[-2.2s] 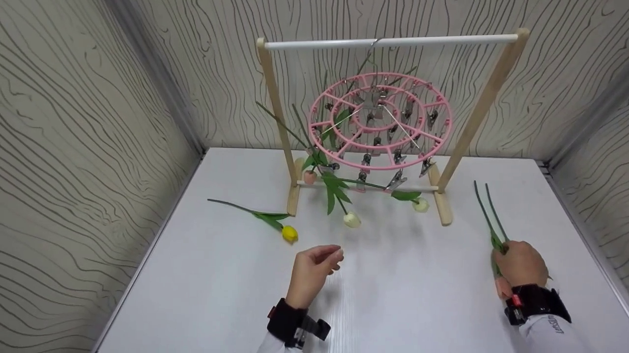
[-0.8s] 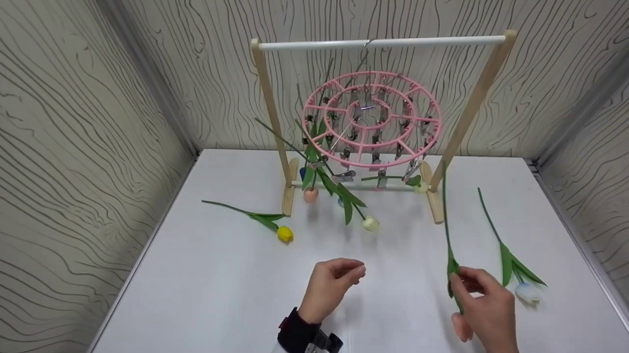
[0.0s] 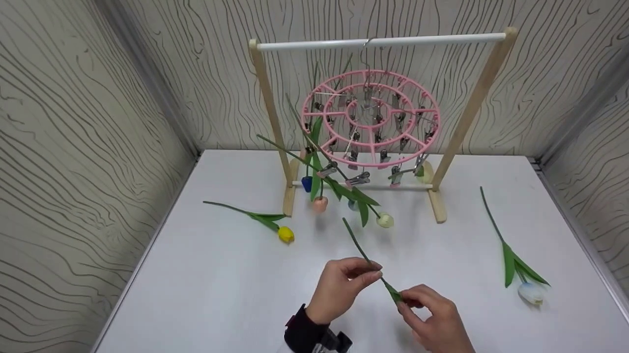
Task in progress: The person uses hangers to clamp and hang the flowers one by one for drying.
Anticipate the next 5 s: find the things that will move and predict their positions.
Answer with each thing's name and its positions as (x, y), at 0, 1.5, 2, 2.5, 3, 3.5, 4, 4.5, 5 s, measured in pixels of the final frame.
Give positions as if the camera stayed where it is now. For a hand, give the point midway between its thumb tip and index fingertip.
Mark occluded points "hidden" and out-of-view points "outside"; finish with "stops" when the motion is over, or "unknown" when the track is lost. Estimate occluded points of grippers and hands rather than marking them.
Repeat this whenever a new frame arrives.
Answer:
peach tulip: (385, 283) (373, 275) (374, 275) (372, 273) (374, 272) (371, 267) (360, 235) (355, 215) (358, 199)
left hand: (390, 279) (382, 272) (384, 273) (382, 272) (383, 269) (380, 265) (367, 235) (359, 214) (362, 201)
right hand: (404, 309) (438, 150) (443, 153) (440, 154) (449, 150) (428, 158) (398, 186) (398, 196) (399, 198)

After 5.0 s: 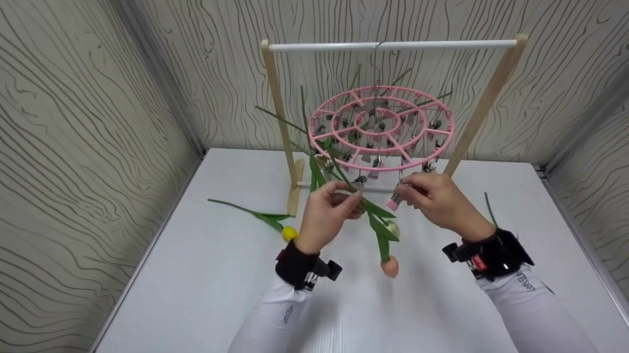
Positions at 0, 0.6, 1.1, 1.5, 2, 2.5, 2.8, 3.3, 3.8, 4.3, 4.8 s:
peach tulip: (364, 202) (361, 200) (353, 199) (356, 199) (361, 200) (358, 193) (354, 192) (355, 194) (422, 180) stops
pale blue tulip: (490, 213) (490, 213) (490, 213) (490, 213) (490, 213) (490, 213) (490, 213) (490, 213) (490, 213) (490, 213) (515, 252)
left hand: (367, 204) (367, 200) (369, 197) (371, 196) (368, 194) (359, 188) (356, 183) (354, 183) (343, 198) (339, 258) (345, 269)
right hand: (404, 203) (394, 192) (392, 191) (393, 191) (390, 196) (410, 219) (429, 236) (468, 245) (516, 256) (524, 259) (517, 263)

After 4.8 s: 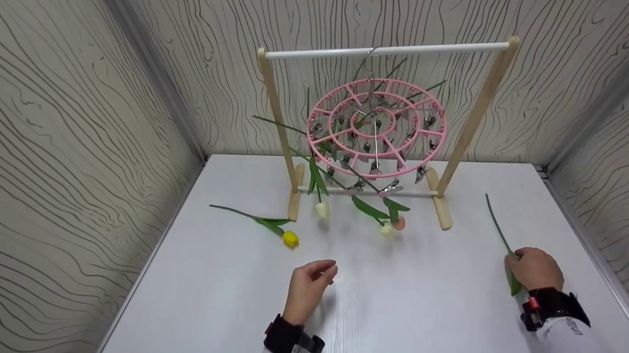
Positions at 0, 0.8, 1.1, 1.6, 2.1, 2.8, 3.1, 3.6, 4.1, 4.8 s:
pale blue tulip: (511, 253) (508, 261) (496, 257) (445, 270) (401, 291) (384, 294) (386, 290) (383, 286) (384, 284) (378, 278)
left hand: (345, 273) (353, 277) (360, 277) (376, 275) (395, 276) (387, 276) (387, 275) (384, 272) (385, 270) (381, 263)
right hand: (519, 265) (517, 271) (505, 267) (453, 280) (410, 304) (428, 234) (429, 188) (424, 165) (423, 174) (405, 189)

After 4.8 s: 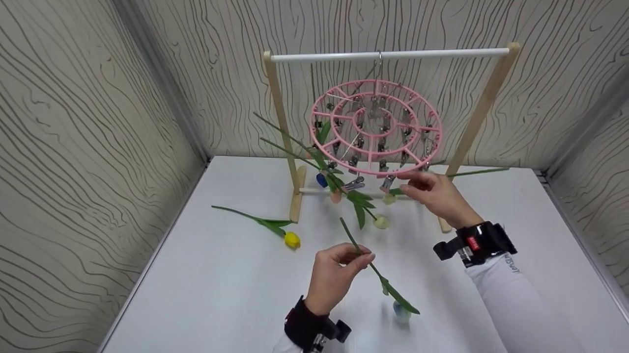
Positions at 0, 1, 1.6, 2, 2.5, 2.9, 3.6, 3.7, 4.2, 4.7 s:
pale blue tulip: (380, 277) (360, 212) (364, 205) (372, 206) (374, 210) (373, 210) (370, 202) (369, 200) (364, 198) (369, 197)
left hand: (382, 264) (364, 202) (360, 194) (363, 191) (366, 193) (367, 193) (366, 194) (365, 194) (359, 194) (356, 197)
right hand: (407, 191) (387, 191) (387, 194) (388, 195) (386, 198) (385, 197) (390, 210) (391, 219) (421, 261) (445, 272)

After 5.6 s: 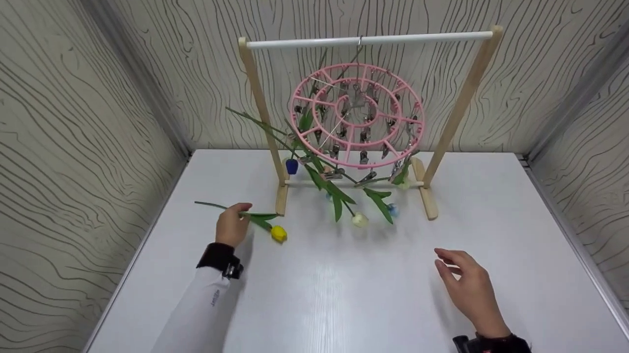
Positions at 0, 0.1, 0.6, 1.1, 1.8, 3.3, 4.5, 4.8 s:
yellow tulip: (241, 213) (239, 213) (242, 222) (255, 233) (332, 257) (384, 271) (381, 281) (397, 274)
left hand: (259, 220) (250, 221) (252, 232) (268, 244) (340, 264) (365, 289) (377, 277) (314, 249)
right hand: (442, 264) (443, 265) (445, 271) (436, 277) (392, 278) (396, 283) (384, 283) (396, 277)

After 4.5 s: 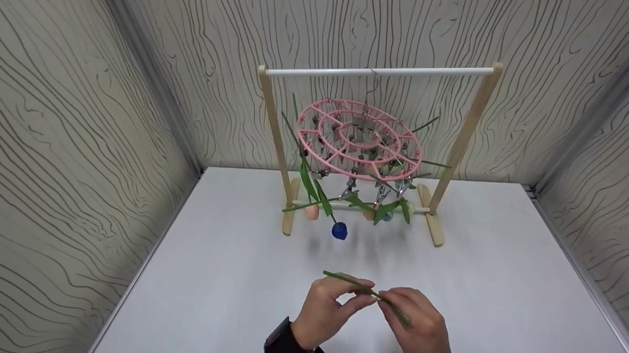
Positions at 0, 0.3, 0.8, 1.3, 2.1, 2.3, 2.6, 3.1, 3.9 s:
yellow tulip: (382, 298) (399, 294) (411, 292) (416, 290) (427, 288) (427, 289) (427, 288) (424, 290) (349, 220)
left hand: (379, 299) (318, 267) (286, 187) (297, 150) (311, 165) (314, 169) (324, 174) (332, 184) (344, 191)
right hand: (387, 307) (399, 301) (413, 299) (418, 298) (428, 295) (426, 297) (426, 300) (422, 300) (351, 234)

